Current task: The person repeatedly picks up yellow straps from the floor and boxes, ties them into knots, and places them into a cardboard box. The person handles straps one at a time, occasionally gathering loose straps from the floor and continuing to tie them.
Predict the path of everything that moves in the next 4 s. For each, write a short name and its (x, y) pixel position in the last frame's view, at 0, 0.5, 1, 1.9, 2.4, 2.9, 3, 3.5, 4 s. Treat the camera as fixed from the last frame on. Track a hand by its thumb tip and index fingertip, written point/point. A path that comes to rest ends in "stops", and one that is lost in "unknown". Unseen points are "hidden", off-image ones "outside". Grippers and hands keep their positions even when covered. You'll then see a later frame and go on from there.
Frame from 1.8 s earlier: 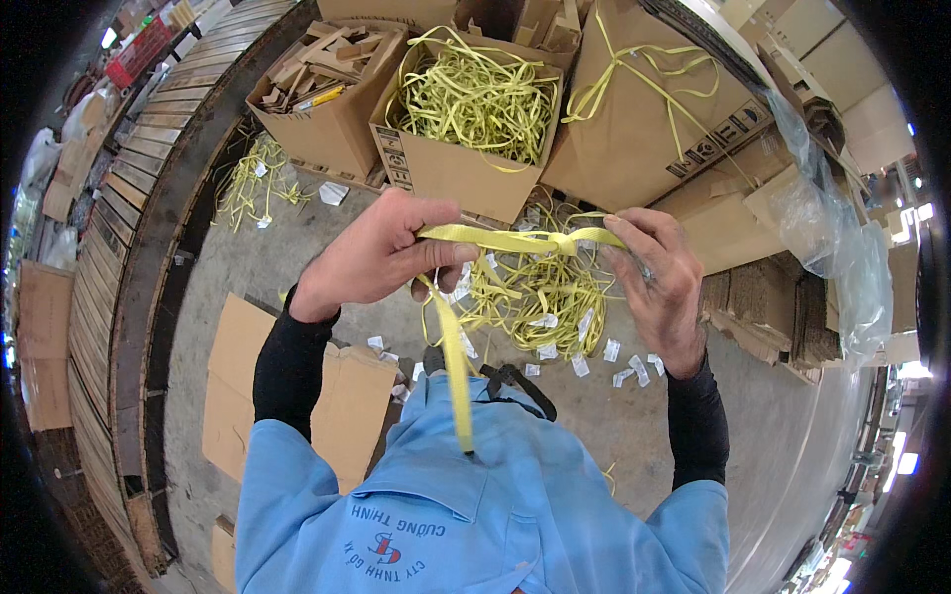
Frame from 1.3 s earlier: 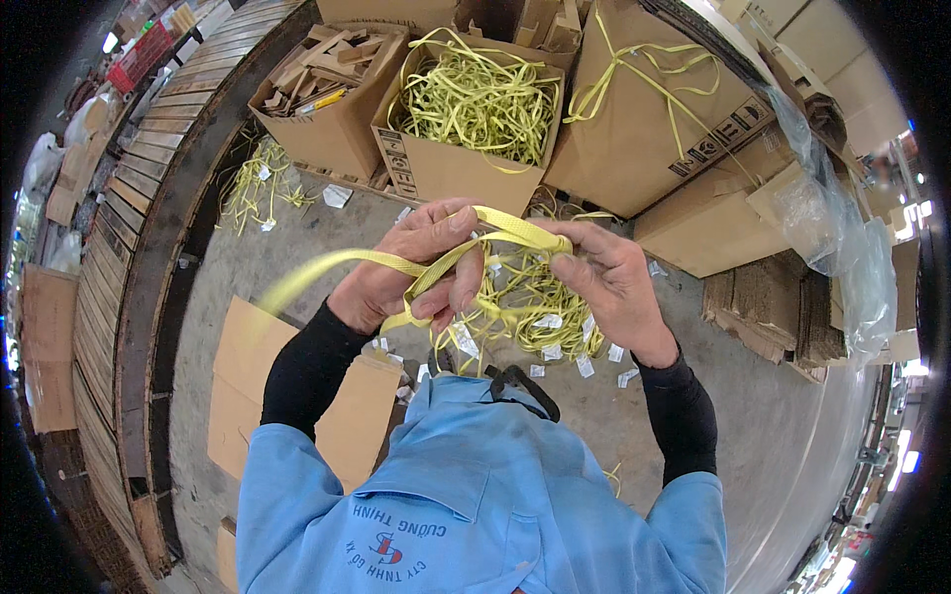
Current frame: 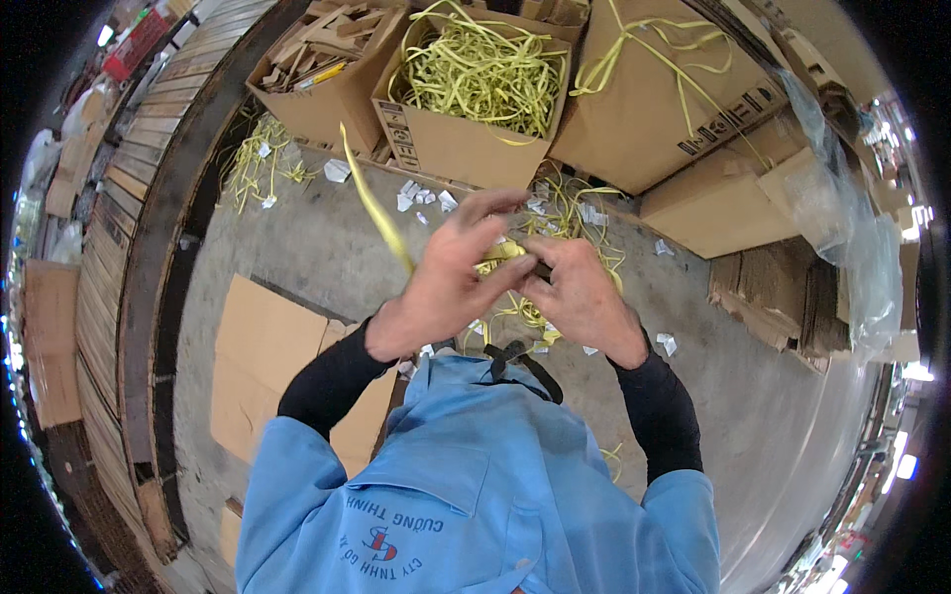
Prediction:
long knotted yellow strap: (502, 255) (498, 270) (509, 294) (676, 239) (760, 176) (777, 212) (723, 183) (681, 432) (693, 526)
left hand: (539, 255)/(522, 238) (505, 281)/(486, 275) (505, 306)/(508, 295) (659, 84)/(678, 19) unknown
right hand: (517, 289)/(515, 262) (531, 295)/(534, 297) (525, 312)/(522, 295) (765, 152)/(755, 117) (760, 279)/(759, 235) (700, 272)/(695, 226) (714, 239)/(713, 207) (799, 400)/(801, 401) (822, 504)/(814, 504)

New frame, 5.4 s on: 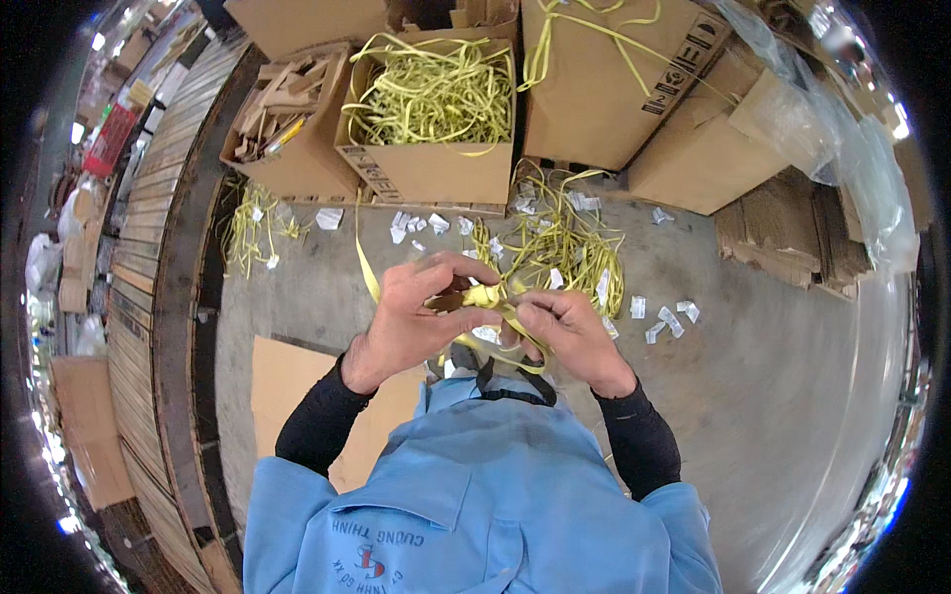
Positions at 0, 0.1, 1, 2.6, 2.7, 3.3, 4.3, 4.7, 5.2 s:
long knotted yellow strap: (484, 297) (478, 308) (490, 357) (505, 384) (504, 386) (503, 350) (513, 337) (519, 338) (516, 328)
left hand: (491, 317)/(484, 282) (482, 327)/(463, 303) (484, 370)/(468, 363) (497, 381)/(492, 372) (499, 385)/(494, 376) (502, 366)/(489, 352) (500, 347)/(461, 346) (496, 360)/(472, 355) (502, 351)/(491, 344)
right hand: (515, 308)/(504, 323) (509, 320)/(504, 342) (513, 372)/(505, 360) (515, 400)/(522, 394) (514, 406)/(522, 400) (517, 343)/(513, 357) (542, 318)/(530, 320) (555, 305)/(552, 330) (565, 299)/(556, 315)

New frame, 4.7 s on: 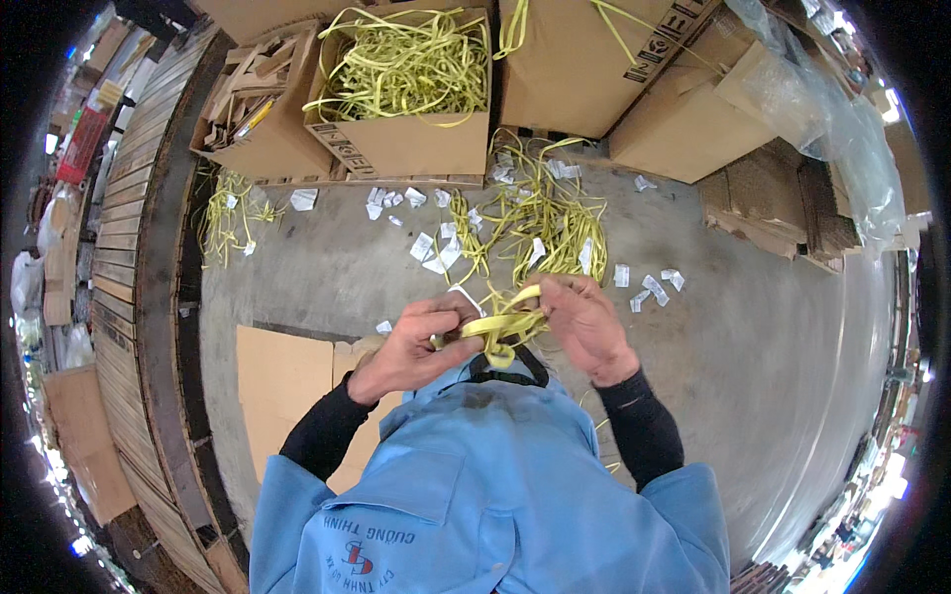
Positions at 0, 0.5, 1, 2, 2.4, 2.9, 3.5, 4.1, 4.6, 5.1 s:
long knotted yellow strap: (502, 322) (500, 311) (519, 268) (586, 235) (585, 319) (576, 373) (569, 370) (559, 396) (605, 395) (655, 369)
shorter yellow strap: hidden hidden (627, 416) (627, 416) (627, 416) (627, 416) (627, 416) (616, 409) (659, 422) (682, 451)
left hand: (479, 347)/(454, 342) (485, 337)/(473, 329) (436, 288)/(424, 291) (318, 171)/(322, 160) (251, 152)/(245, 143) (573, 336)/(566, 348) (591, 291)/(585, 307) (572, 381)/(557, 398) (612, 388)/(600, 399) (657, 372)/(653, 382)
right hand: (539, 285)/(537, 312) (550, 279)/(541, 296) (624, 261)/(604, 241) (765, 325)/(758, 304) (764, 398)/(764, 380) (548, 363)/(535, 368) (576, 388)/(575, 381) (594, 391)/(589, 398) (615, 407)/(608, 407) (621, 435)/(616, 430)

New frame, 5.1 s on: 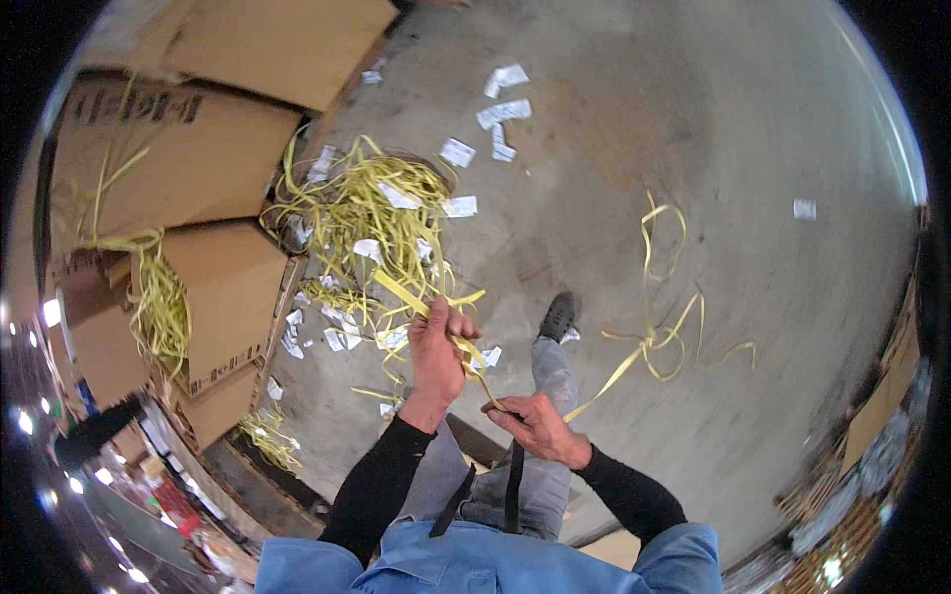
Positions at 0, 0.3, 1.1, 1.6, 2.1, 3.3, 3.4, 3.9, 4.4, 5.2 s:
long knotted yellow strap: (423, 304) (266, 380) (160, 487) (168, 506) (180, 508) (192, 537) (191, 532) (200, 534) (190, 537) (197, 563)
shorter yellow strap: (594, 394) (501, 430) (169, 470) (176, 491) (190, 490) (203, 522) (203, 516) (215, 517) (210, 517) (217, 532)
left hand: (437, 300)/(449, 318) (269, 372)/(289, 399) (160, 497)/(156, 472) (163, 520)/(151, 477) (176, 524)/(164, 484) (182, 549)/(168, 529) (181, 541)/(170, 520) (192, 536)/(174, 518) (184, 547)/(182, 532) outside/(214, 590)
right hand: (496, 418)/(491, 412) (413, 462)/(412, 438) (159, 497)/(157, 492) (175, 511)/(173, 503) (186, 513)/(192, 505) (201, 531)/(196, 523) (199, 531)/(196, 521) (205, 536)/(208, 529) (195, 543)/(210, 540) (197, 555)/(206, 550)

